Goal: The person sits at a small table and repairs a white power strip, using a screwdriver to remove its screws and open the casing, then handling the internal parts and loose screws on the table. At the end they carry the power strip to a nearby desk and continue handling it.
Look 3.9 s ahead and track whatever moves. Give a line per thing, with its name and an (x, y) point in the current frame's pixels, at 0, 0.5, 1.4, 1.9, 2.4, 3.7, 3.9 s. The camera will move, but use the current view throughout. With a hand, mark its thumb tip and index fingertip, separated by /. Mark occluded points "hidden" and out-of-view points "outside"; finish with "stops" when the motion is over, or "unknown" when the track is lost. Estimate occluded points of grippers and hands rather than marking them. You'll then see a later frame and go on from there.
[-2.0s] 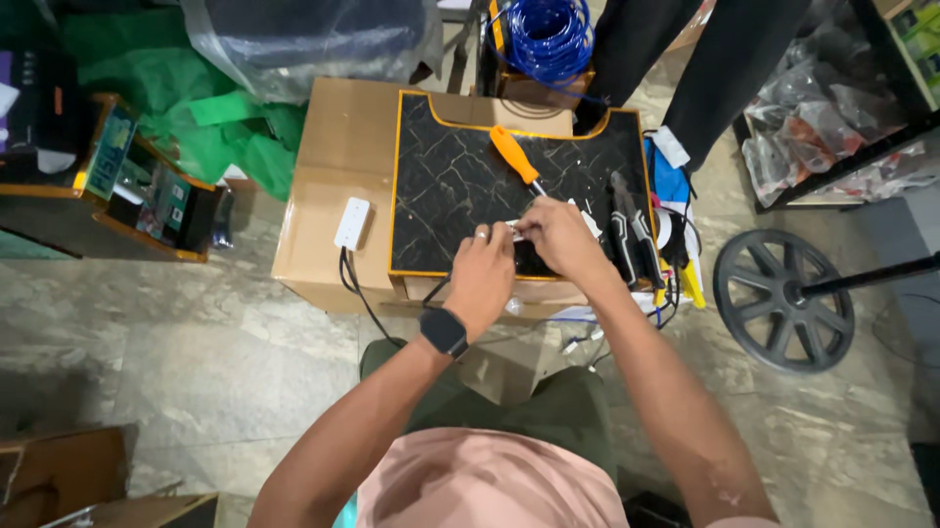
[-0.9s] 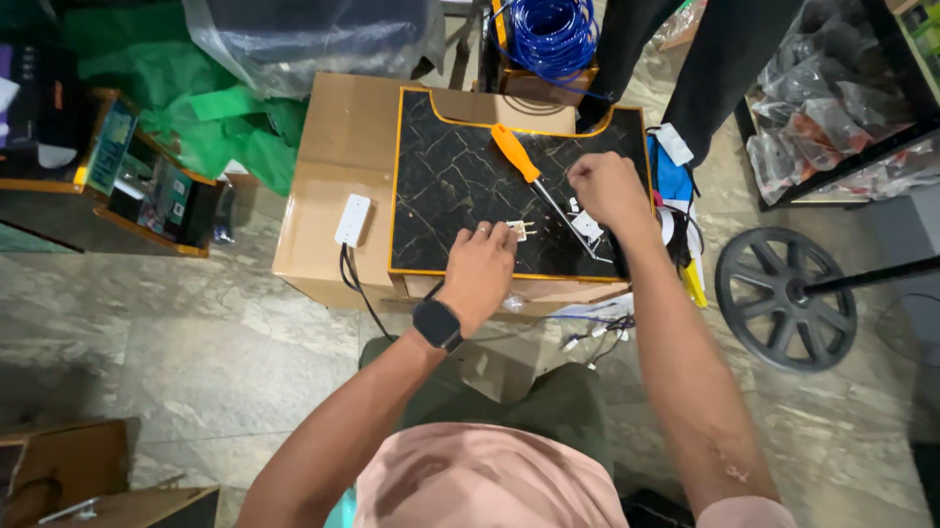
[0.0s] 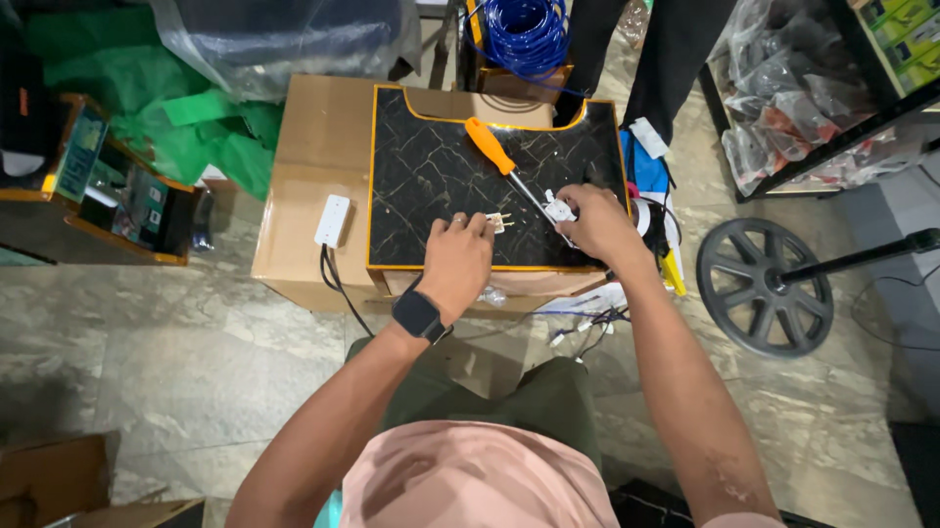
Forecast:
white plastic plug cover: (560, 211) (547, 195) (499, 222) (496, 222) (495, 225) (487, 214) (489, 217)
left hand: (483, 245)/(485, 231) (487, 246)/(489, 233) (486, 248)/(491, 237) (481, 251)/(486, 239) (476, 237)/(484, 232) (484, 224)/(484, 213) (480, 228)/(486, 204)
right hand: (559, 229)/(560, 195) (533, 204)/(532, 186) (508, 232)/(506, 212) (507, 238)/(504, 217) (506, 242)/(502, 224) (498, 224)/(495, 211) (500, 224)/(499, 212)

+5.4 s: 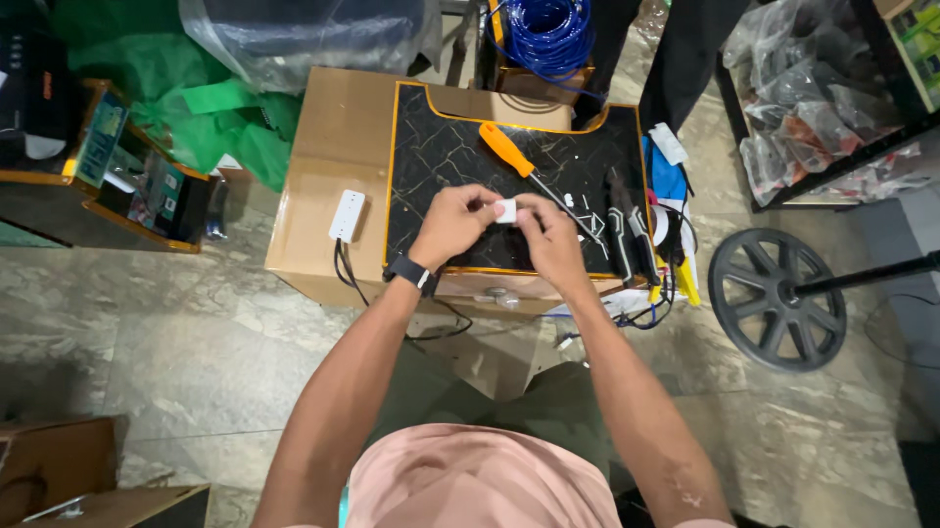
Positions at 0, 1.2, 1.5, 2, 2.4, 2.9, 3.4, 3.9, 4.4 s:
white two-pin plug with black cord: (504, 211) (502, 205) (501, 205) (505, 208) (499, 201) (500, 204) (504, 207) (515, 210) (480, 184)
left hand: (500, 209)/(499, 202) (495, 204)/(496, 192) (498, 203)/(496, 192) (497, 206)/(498, 195) (492, 201)/(492, 192) (492, 202)/(491, 192) (497, 205)/(494, 198) (503, 221)/(503, 214) (470, 187)/(468, 183)
right hand: (521, 213)/(517, 205) (515, 209)/(517, 203) (507, 208)/(509, 202) (593, 170)/(593, 168) (575, 217)/(576, 209) (589, 206)/(587, 200) (608, 216)/(608, 208) (612, 207)/(600, 194) (617, 200)/(609, 194)

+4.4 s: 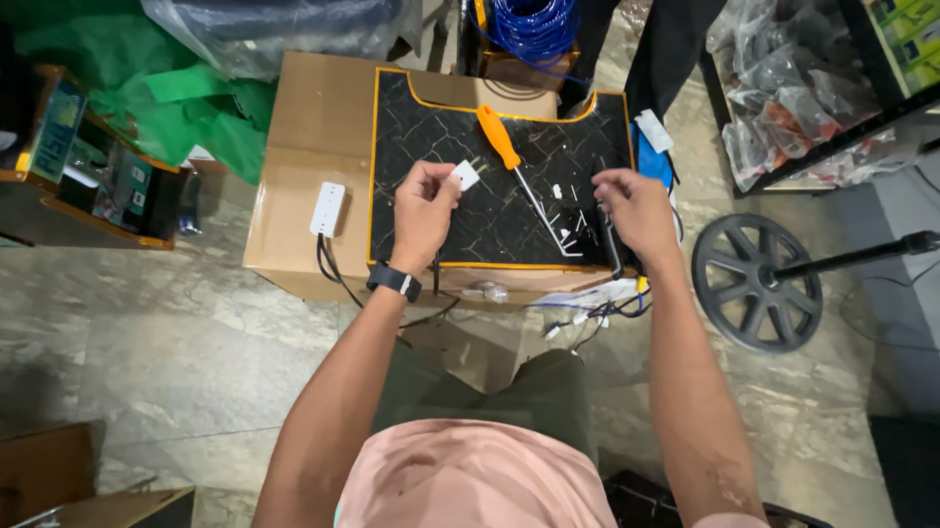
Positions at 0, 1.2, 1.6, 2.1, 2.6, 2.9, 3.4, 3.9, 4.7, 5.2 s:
white two-pin plug with black cord: (466, 175) (488, 195) (489, 195) (490, 195) (490, 196) (491, 196) (502, 205) (502, 203) (495, 196) (492, 190)
left hand: (455, 178)/(453, 173) (480, 196)/(478, 185) (482, 196)/(480, 186) (482, 197)/(480, 186) (483, 197)/(481, 187) (484, 196)/(483, 184) (485, 230)/(523, 216) (485, 229)/(513, 220) (488, 197)/(487, 187) (484, 192)/(484, 181)
right hand: (604, 189)/(596, 183) (551, 235)/(548, 226) (543, 238)/(544, 231) (537, 235)/(536, 227) (533, 233)/(539, 224) (533, 229)/(532, 219) (524, 230)/(525, 219) (523, 228)/(526, 217) (533, 212)/(532, 212) (493, 197)/(496, 191)

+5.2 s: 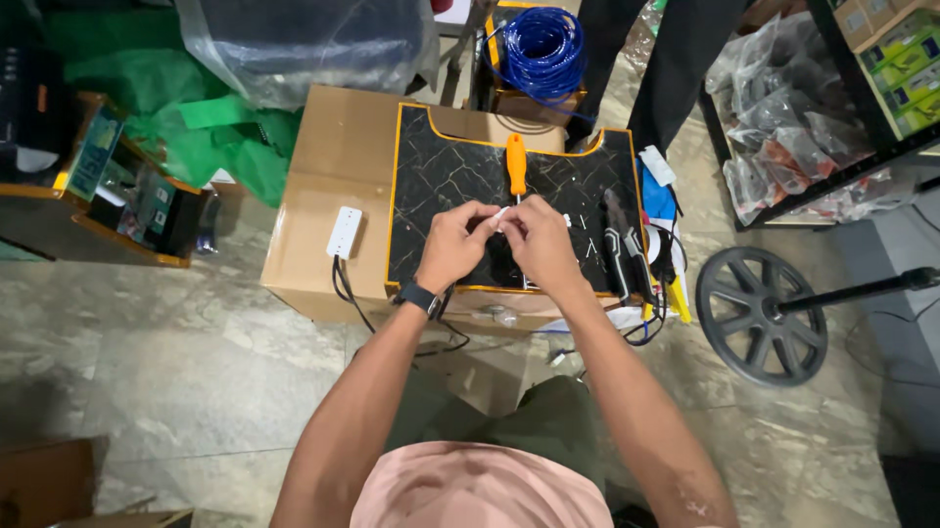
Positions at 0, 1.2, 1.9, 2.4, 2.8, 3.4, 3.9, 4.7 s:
white two-pin plug with black cord: (502, 217) (518, 218) (491, 205) (484, 199) (488, 201) (496, 205) (482, 194) (497, 206)
orange-handled screwdriver: (517, 189) (517, 189) (517, 189) (517, 189) (517, 189) (517, 189) (517, 189) (583, 137)
left hand: (494, 219)/(495, 209) (510, 236)/(515, 211) (483, 212)/(483, 203) (482, 208)/(486, 200) (483, 208)/(485, 198) (488, 210)/(494, 205) (471, 193)/(481, 201) (486, 201)/(488, 215)
right hand: (503, 224)/(507, 218) (525, 208)/(527, 222) (534, 204)/(526, 195) (495, 212)/(494, 204) (495, 215)/(497, 204) (501, 214)/(504, 196) (513, 232)/(531, 235) (572, 169)/(566, 176)

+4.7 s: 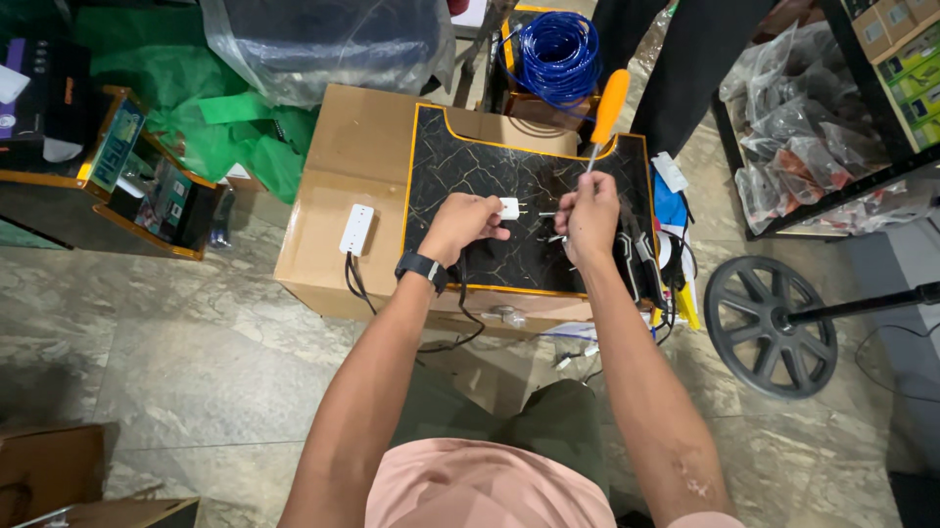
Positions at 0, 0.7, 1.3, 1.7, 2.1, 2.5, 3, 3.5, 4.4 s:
orange-handled screwdriver: (599, 141) (637, 119) (577, 123) (559, 132) (557, 129) (562, 140) (556, 134) (554, 146) (573, 137)
right hand: (584, 173)/(578, 180) (606, 168)/(596, 162) (537, 173)/(536, 163) (522, 180)/(524, 174) (520, 180)/(522, 176) (513, 182)/(528, 188) (521, 173)/(524, 179) (522, 166)/(536, 138) (559, 136)/(620, 62)

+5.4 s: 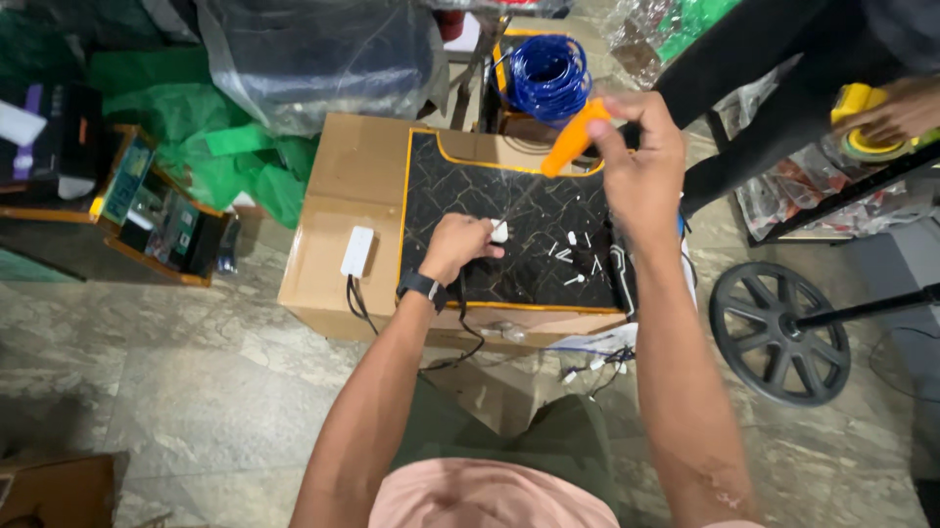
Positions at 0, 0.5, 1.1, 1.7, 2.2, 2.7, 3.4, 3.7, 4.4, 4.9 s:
white two-pin plug with black cord: (498, 230) (498, 232) (493, 233) (492, 234) (496, 233) (495, 233) (493, 232) (493, 232) (480, 200) (469, 192)
orange-handled screwdriver: (551, 169) (568, 176) (574, 184) (565, 182) (568, 184) (569, 182) (569, 185) (575, 190) (566, 186) (510, 224)
left hand: (490, 221)/(493, 237) (487, 224)/(492, 238) (483, 225)/(490, 238) (484, 226)/(485, 241) (484, 227)/(489, 237) (485, 226)/(493, 236) (483, 226)/(488, 238) (481, 224)/(485, 238) (480, 210)/(470, 198) (469, 204)/(465, 192)
right hand: (586, 119)/(613, 114) (614, 134)/(639, 116) (622, 143)/(648, 139) (615, 150)/(633, 143) (609, 146)/(633, 136) (612, 155)/(642, 141) (595, 161)/(641, 152) (608, 167)/(652, 148) (572, 229)/(574, 212) (504, 262)/(494, 242)

